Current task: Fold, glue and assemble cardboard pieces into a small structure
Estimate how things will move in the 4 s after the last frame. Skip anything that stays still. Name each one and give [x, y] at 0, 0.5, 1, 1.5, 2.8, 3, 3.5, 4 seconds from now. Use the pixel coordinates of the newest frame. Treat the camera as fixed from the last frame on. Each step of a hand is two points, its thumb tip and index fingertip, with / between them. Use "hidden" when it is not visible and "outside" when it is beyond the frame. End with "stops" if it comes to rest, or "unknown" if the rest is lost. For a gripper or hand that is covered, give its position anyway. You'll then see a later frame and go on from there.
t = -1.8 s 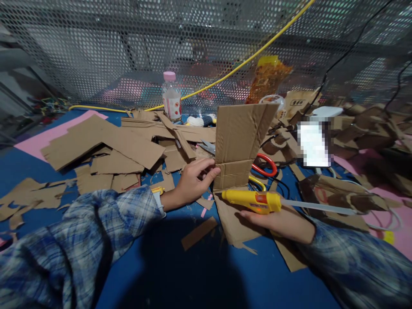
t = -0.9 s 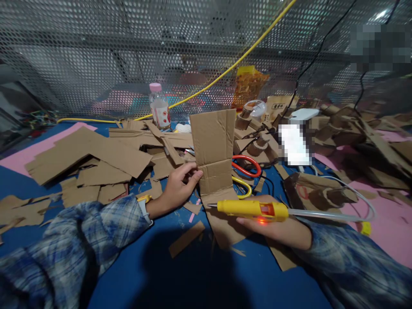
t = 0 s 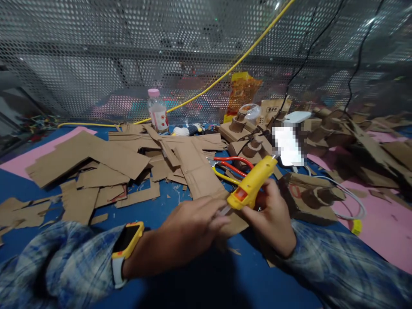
yellow hot glue gun: [252, 184] [257, 174] [231, 164] [233, 168] [236, 172] [236, 170] [255, 145] [252, 142]
folded cardboard strip: [203, 180] [203, 180] [203, 180] [203, 180] [203, 180] [203, 180] [193, 181] [195, 184]
left hand: [230, 221]/[229, 213] [212, 195]/[213, 189] [198, 176]/[200, 170] [202, 181]/[199, 180] [209, 178]/[204, 191] [208, 177]/[204, 190] [188, 166]/[180, 172] [189, 180]/[184, 155]
right hand: [237, 201]/[248, 187] [228, 185]/[237, 173] [210, 177]/[215, 178] [213, 184]/[220, 186] [215, 187]/[222, 192] [215, 186]/[221, 189] [233, 166]/[241, 152] [245, 147]/[248, 168]

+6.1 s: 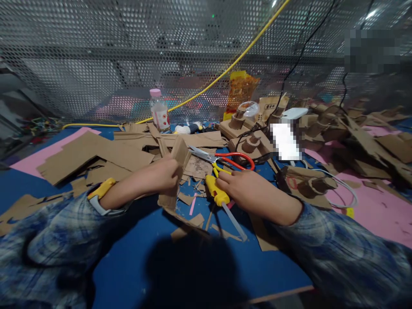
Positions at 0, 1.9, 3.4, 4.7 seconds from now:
yellow hot glue gun: [216, 191] [223, 212] [228, 203] [223, 207]
folded cardboard strip: [174, 182] [186, 182] [204, 179] [207, 181]
left hand: [174, 179]/[176, 182] [178, 198]/[179, 184] [194, 189]/[183, 198] [195, 192]/[185, 202]
right hand: [227, 189]/[223, 189] [217, 226]/[223, 220] [221, 211]/[216, 206] [218, 212]/[214, 211]

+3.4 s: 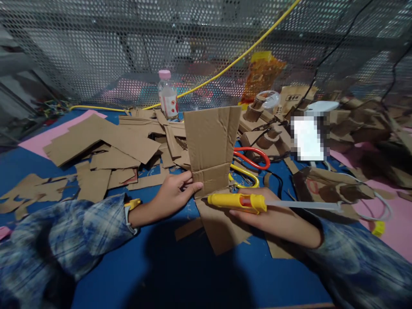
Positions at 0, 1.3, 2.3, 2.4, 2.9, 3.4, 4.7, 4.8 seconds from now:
yellow hot glue gun: [237, 202] [231, 205] [233, 209] [234, 209] [234, 216] [236, 217] [240, 225] [240, 224]
right hand: [229, 210]/[223, 204] [225, 211]/[220, 209] [228, 214]/[241, 219] [226, 216]/[242, 220] [224, 223]/[240, 222] [225, 227]/[242, 223] [230, 231]/[242, 226] [230, 229]/[242, 225]

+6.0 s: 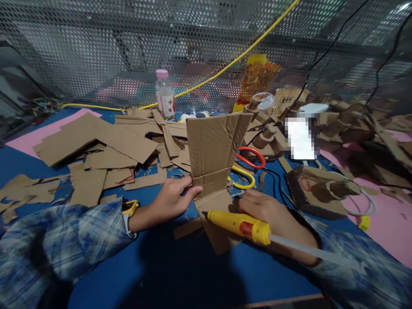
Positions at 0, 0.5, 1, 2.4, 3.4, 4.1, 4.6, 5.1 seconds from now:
yellow hot glue gun: [239, 225] [240, 229] [242, 229] [248, 232] [249, 216] [231, 204] [232, 199] [235, 202]
right hand: [235, 220]/[244, 222] [235, 221]/[242, 227] [235, 225]/[248, 229] [237, 230]/[253, 233] [233, 231]/[244, 226] [223, 211]/[238, 212] [226, 206]/[238, 206] [227, 208]/[240, 209]

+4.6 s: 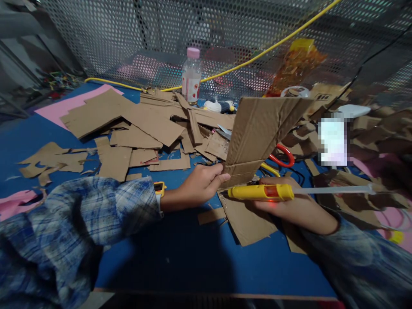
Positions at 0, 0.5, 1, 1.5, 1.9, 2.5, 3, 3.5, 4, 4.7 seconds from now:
yellow hot glue gun: [260, 192] [264, 196] [268, 202] [273, 202] [272, 203] [271, 205] [274, 206] [274, 206] [270, 206] [270, 205]
right hand: [252, 199]/[267, 201] [254, 201]/[270, 204] [259, 205]/[281, 210] [259, 208]/[270, 212] [260, 205]/[280, 212] [263, 211]/[271, 213] [268, 215]/[266, 213] [257, 210]/[277, 214] [260, 209]/[281, 214] [259, 209]/[281, 213]

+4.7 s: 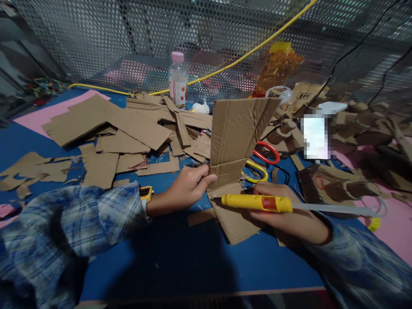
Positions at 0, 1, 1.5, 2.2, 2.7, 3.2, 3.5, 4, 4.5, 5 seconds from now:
yellow hot glue gun: [256, 203] [259, 208] [262, 209] [259, 211] [260, 213] [262, 213] [263, 213] [264, 216] [264, 219] [268, 223]
right hand: [247, 207]/[266, 209] [250, 210]/[269, 215] [250, 216]/[249, 217] [246, 214]/[265, 218] [246, 216]/[269, 220] [248, 215]/[268, 218] [251, 218]/[263, 218] [250, 218]/[270, 220] [252, 219]/[274, 223] [256, 226]/[271, 232]

